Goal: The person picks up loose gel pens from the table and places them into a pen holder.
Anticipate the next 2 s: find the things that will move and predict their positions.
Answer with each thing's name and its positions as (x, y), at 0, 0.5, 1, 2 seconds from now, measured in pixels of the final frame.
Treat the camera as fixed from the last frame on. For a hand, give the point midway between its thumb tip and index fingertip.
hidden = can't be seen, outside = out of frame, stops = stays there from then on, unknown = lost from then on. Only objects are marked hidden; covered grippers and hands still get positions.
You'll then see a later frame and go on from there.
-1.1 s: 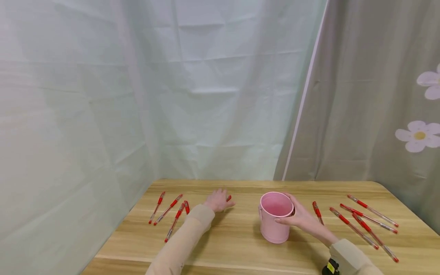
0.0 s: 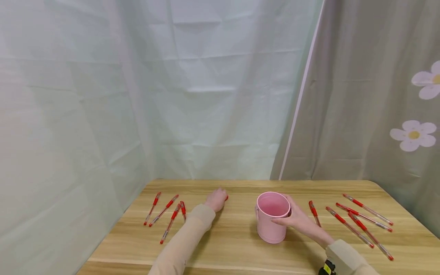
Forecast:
red gel pen: (226, 199) (227, 192) (227, 182) (239, 178)
left hand: (216, 200) (217, 194) (220, 184) (237, 170)

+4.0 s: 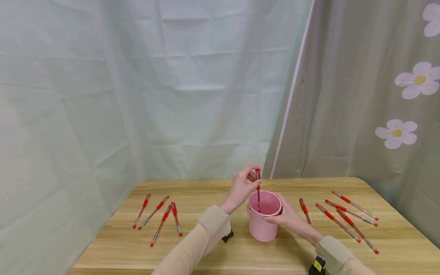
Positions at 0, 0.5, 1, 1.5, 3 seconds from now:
left hand: (255, 175) (255, 180) (254, 182) (253, 184) (245, 180)

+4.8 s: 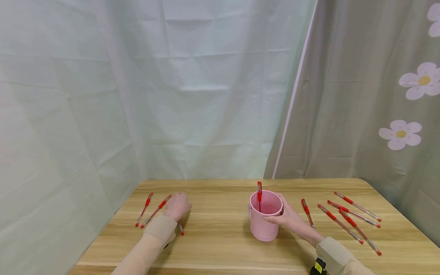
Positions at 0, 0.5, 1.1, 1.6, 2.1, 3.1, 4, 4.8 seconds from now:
red gel pen: (180, 226) (180, 226) (178, 221) (180, 218) (189, 209) (209, 195) (226, 180) (245, 174)
left hand: (178, 204) (174, 207) (171, 205) (174, 205) (184, 196) (203, 185) (223, 173) (241, 166)

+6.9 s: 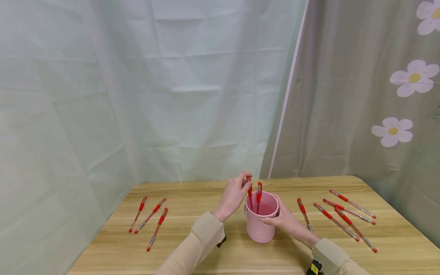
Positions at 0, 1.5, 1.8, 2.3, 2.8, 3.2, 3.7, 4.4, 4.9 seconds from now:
red gel pen: (250, 195) (258, 202) stops
red gel pen: (157, 229) (157, 229) (157, 229) (157, 229) (157, 229) hidden hidden hidden (169, 212)
left hand: (245, 180) (246, 188) (239, 187) (222, 188) (203, 192) (187, 195) (168, 204) (158, 219) (159, 217)

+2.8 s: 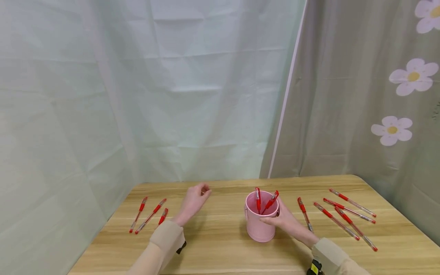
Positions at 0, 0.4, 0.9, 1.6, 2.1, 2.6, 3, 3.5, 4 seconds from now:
red gel pen: (162, 218) hidden hidden hidden (169, 212) (172, 213) (172, 209) (178, 206) (184, 209)
left hand: (203, 192) (187, 195) (168, 204) (159, 219) (159, 217) (160, 218) (161, 218) (169, 210) (184, 202)

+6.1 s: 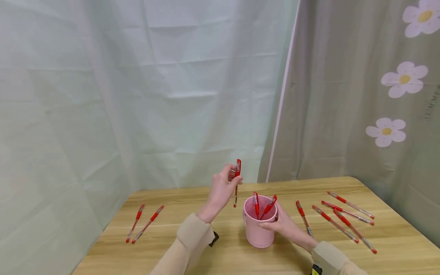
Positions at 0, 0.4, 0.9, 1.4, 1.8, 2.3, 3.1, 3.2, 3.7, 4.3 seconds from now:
red gel pen: (237, 183) (246, 180) (250, 184) (250, 191) (249, 193) (248, 196) (249, 201) (249, 202) (250, 204) (253, 207)
left hand: (234, 175) (242, 172) (245, 175) (245, 180) (244, 185) (240, 186) (243, 191) (244, 192) (244, 194) (241, 189)

